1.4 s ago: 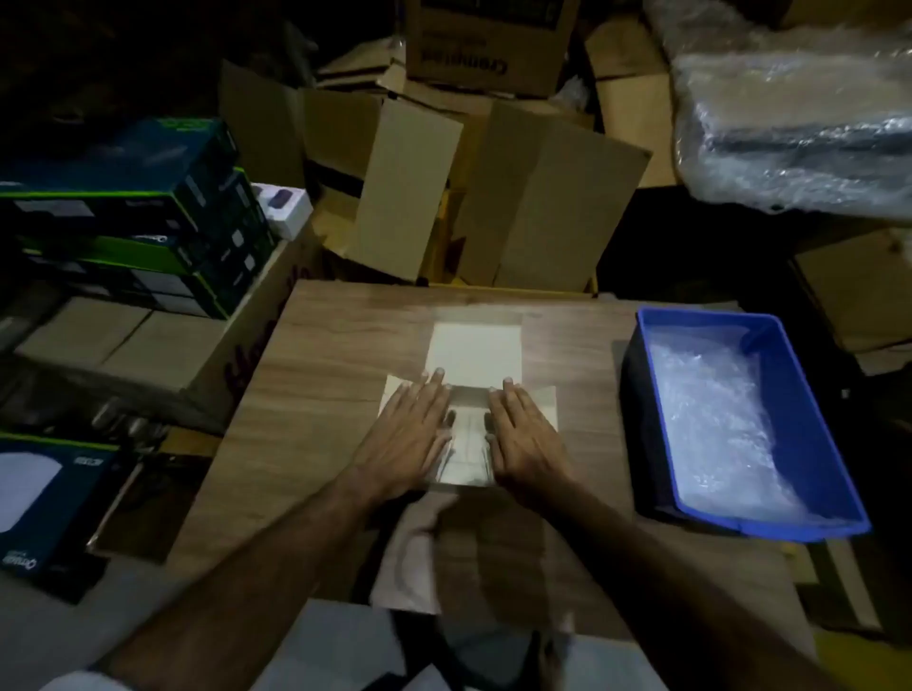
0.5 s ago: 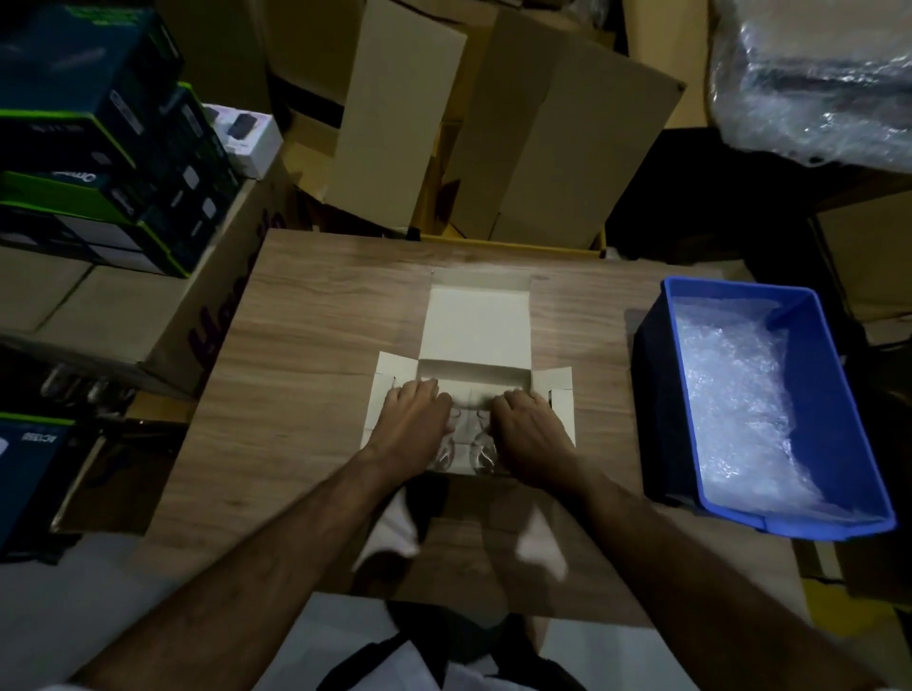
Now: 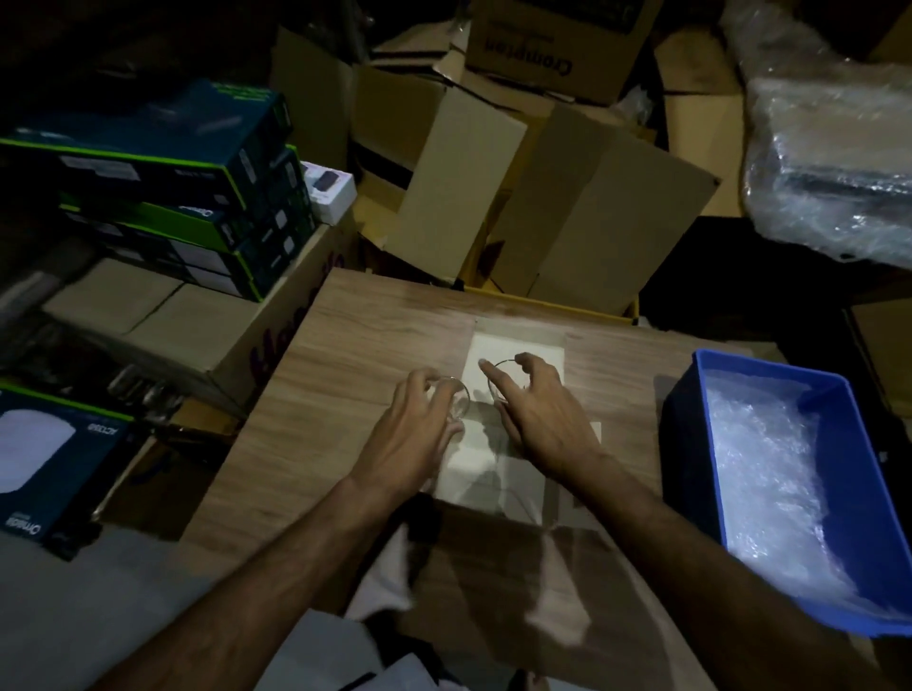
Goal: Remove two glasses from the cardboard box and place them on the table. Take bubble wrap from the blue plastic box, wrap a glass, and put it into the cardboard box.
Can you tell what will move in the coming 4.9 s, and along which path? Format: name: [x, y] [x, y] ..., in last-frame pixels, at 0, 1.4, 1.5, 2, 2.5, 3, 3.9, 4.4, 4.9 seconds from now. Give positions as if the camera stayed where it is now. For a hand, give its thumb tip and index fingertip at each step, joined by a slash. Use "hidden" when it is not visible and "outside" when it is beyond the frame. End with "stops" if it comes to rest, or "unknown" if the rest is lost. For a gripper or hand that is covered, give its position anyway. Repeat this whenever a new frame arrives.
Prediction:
clear drinking glass: [446, 403] hidden hidden [316, 428] stops
clear drinking glass: [509, 385] [372, 392] stops
bubble wrap sheet: [770, 484] [770, 484] [770, 484] [770, 484] [770, 484] [761, 478] [792, 486] [762, 456] [649, 440]
left hand: [461, 424]/[460, 384] [350, 408]/[327, 365] [372, 396]/[354, 352] [575, 407]/[571, 354] [759, 466]/[766, 413] [734, 459]/[749, 416] [771, 473]/[797, 442] [730, 431]/[773, 411] [565, 404]/[585, 411]
right hand: [500, 404]/[491, 361] [379, 390]/[386, 360] [406, 388]/[411, 352] [611, 422]/[630, 382] [769, 515]/[801, 476] [784, 540]/[768, 528] [835, 518]/[822, 488] [791, 486]/[798, 432] [668, 388]/[673, 411]

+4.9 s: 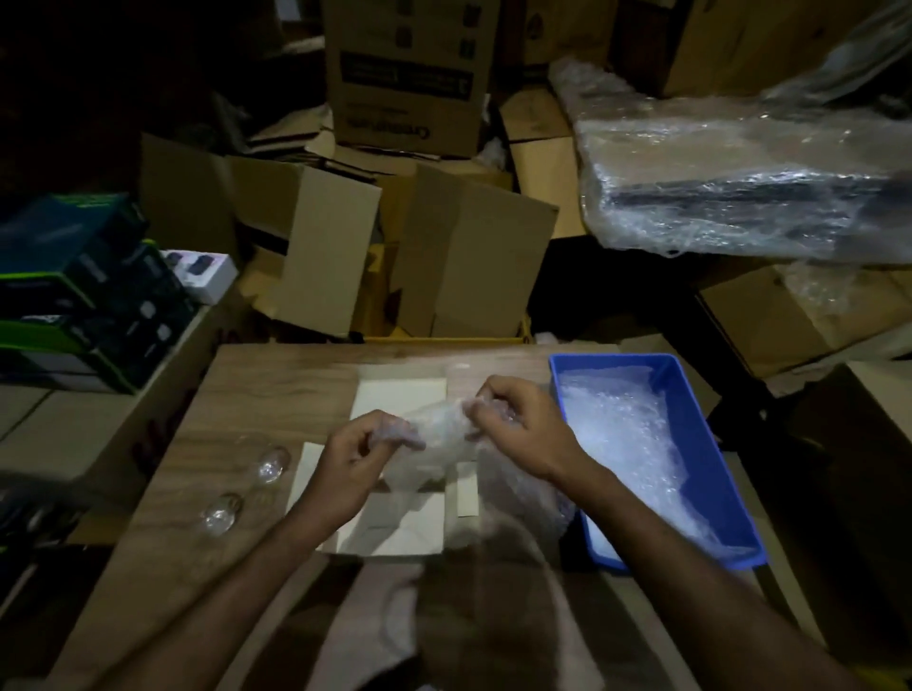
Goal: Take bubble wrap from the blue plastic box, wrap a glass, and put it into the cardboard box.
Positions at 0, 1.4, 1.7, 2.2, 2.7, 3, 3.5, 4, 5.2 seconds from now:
bubble wrap sheet: [477, 449] [372, 484] [374, 492] [378, 494] [362, 496] [359, 500] [379, 495] [385, 502] [412, 506]
left hand: [400, 432]/[416, 435] [293, 452]/[276, 410] [319, 506]/[325, 470] [360, 496]/[375, 474] [336, 464]/[319, 436] [341, 518]/[348, 464] [358, 492]/[340, 443] [367, 509]/[373, 488] [425, 489]/[419, 450]
right hand: [466, 399]/[477, 418] [450, 469]/[440, 440] [442, 484]/[446, 437] [398, 424]/[413, 425] [399, 489]/[434, 449] [386, 527]/[390, 474] [395, 478]/[427, 449] [403, 523]/[403, 492] [455, 484]/[459, 446]

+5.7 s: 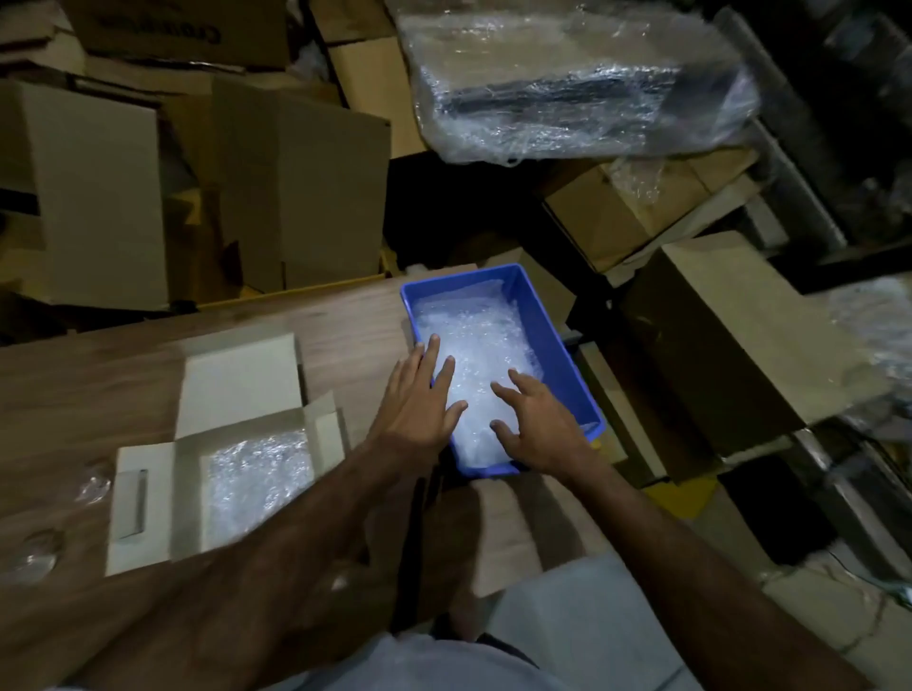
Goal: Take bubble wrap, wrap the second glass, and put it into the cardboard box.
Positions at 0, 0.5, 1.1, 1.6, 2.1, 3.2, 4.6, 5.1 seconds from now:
bubble wrap sheet: [480, 363] [480, 363] [480, 363] [480, 363] [481, 371] [487, 373] [270, 437] [222, 469]
left hand: [464, 396]/[449, 350] [461, 394]/[458, 352] [460, 392]/[458, 349] [456, 397]/[457, 350] [457, 397]/[457, 350] [466, 426]/[471, 352] [188, 433]/[120, 360] [150, 462]/[143, 451]
right hand: [492, 423]/[497, 381] [513, 434]/[501, 404] [499, 416]/[504, 408] [525, 419]/[515, 425] [514, 437]/[504, 418] [523, 377]/[504, 359] [312, 412]/[326, 326] [281, 441]/[304, 442]

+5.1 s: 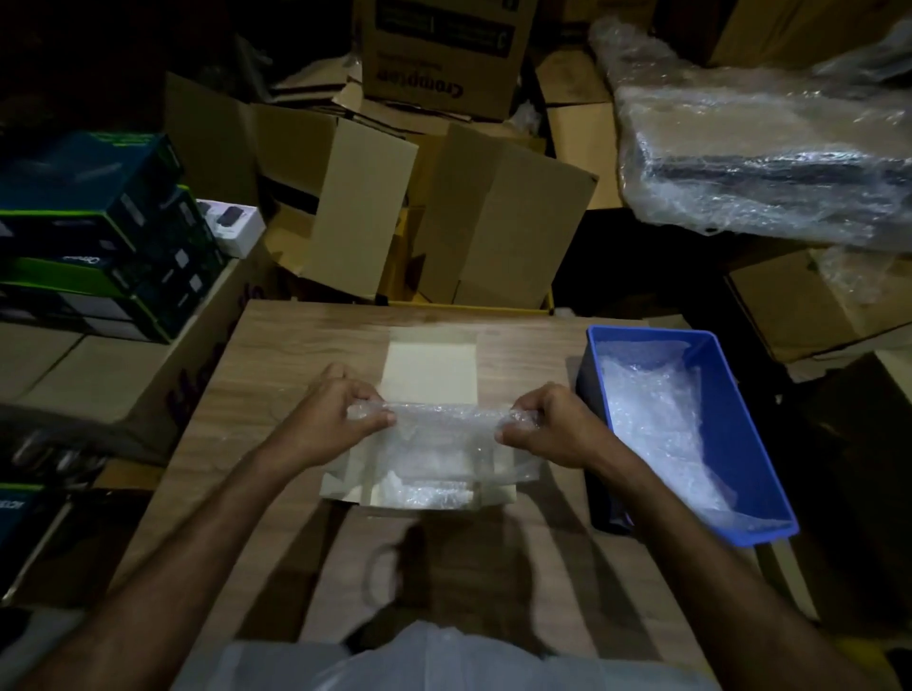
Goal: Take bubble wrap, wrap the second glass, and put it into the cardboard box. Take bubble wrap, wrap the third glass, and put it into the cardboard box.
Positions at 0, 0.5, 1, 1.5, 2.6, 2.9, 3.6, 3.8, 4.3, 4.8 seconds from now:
bubble wrap sheet: [439, 442] [431, 435] [419, 459] [425, 457] [424, 459] [425, 460] [430, 466] stops
left hand: [395, 418]/[390, 408] [384, 408]/[378, 389] [389, 465]/[393, 418] [397, 473]/[393, 419] [434, 453]/[423, 418] [423, 452]/[412, 424] [538, 434]/[538, 399] [627, 431]/[621, 384] [622, 439]/[624, 390] [626, 439]/[630, 385]
right hand: [494, 434]/[518, 441] [478, 424]/[485, 403] [455, 461]/[452, 401] [468, 462]/[466, 445] unknown

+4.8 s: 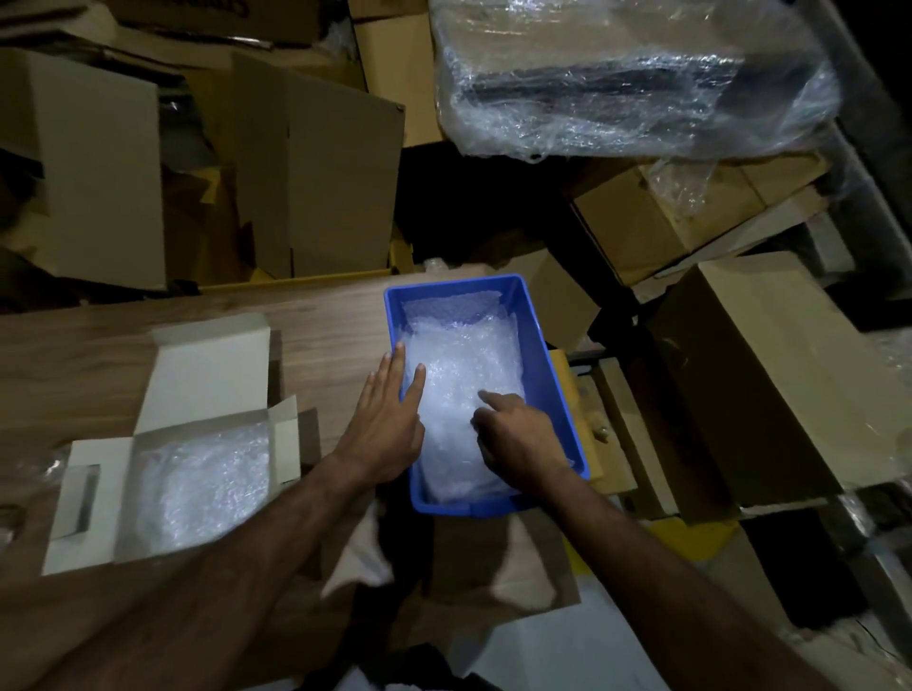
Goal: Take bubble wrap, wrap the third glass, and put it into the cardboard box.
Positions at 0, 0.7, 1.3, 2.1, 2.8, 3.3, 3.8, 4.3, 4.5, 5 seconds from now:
bubble wrap sheet: [460, 392] [459, 403] [185, 423] [136, 520] [82, 471] [88, 480] [96, 489] [102, 504] [88, 506] [79, 495]
left hand: [420, 414]/[418, 353] [421, 377]/[452, 347] [140, 368]/[143, 282] [76, 436]/[62, 430] [16, 462]/[33, 437] [52, 528]/[33, 417] outside/[46, 487] [14, 549]/[49, 483] [26, 494]/[13, 449] [33, 554]/[31, 474]
right hand: [485, 429]/[484, 427] [507, 431]/[483, 363] [255, 353]/[260, 370] [145, 476]/[190, 402] [86, 395]/[112, 404] [117, 511]/[137, 412] [117, 438]/[138, 432] [119, 455]/[143, 422] [83, 467]/[153, 416] [98, 526]/[107, 461]

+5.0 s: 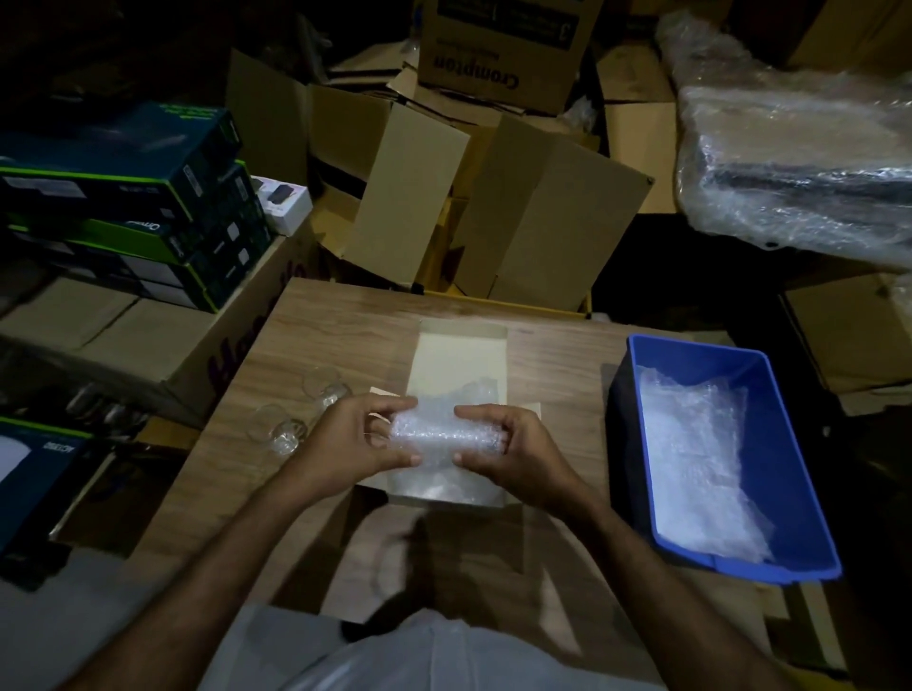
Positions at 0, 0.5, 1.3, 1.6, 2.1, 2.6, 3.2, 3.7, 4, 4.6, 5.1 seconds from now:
clear drinking glass: [329, 390] [329, 390] [312, 395] [323, 395] [331, 375] [403, 381] [456, 423] [471, 464] [471, 468] [485, 452] [485, 452]
bubble wrap sheet: [446, 430] [422, 434] [337, 369] [319, 360] [317, 356] [392, 376] [455, 422] [466, 466] [467, 471] [483, 455] [483, 455]
left hand: [420, 463]/[418, 404] [395, 434]/[390, 424] [309, 408]/[292, 368] [331, 405]/[316, 365] [336, 387]/[329, 337] [411, 403]/[393, 359] [466, 443]/[459, 411] [425, 468]/[418, 413] [418, 460]/[414, 408] [483, 426]/[475, 377] [657, 451]/[654, 400]
right hand: [454, 459]/[457, 411] [452, 417]/[449, 414] [361, 371]/[356, 359] [340, 360]/[335, 350] [349, 355]/[327, 342] [423, 387]/[398, 379] [483, 433]/[459, 426] [481, 445]/[464, 437] [482, 484]/[486, 439] [522, 435]/[533, 392] [695, 469]/[714, 435]

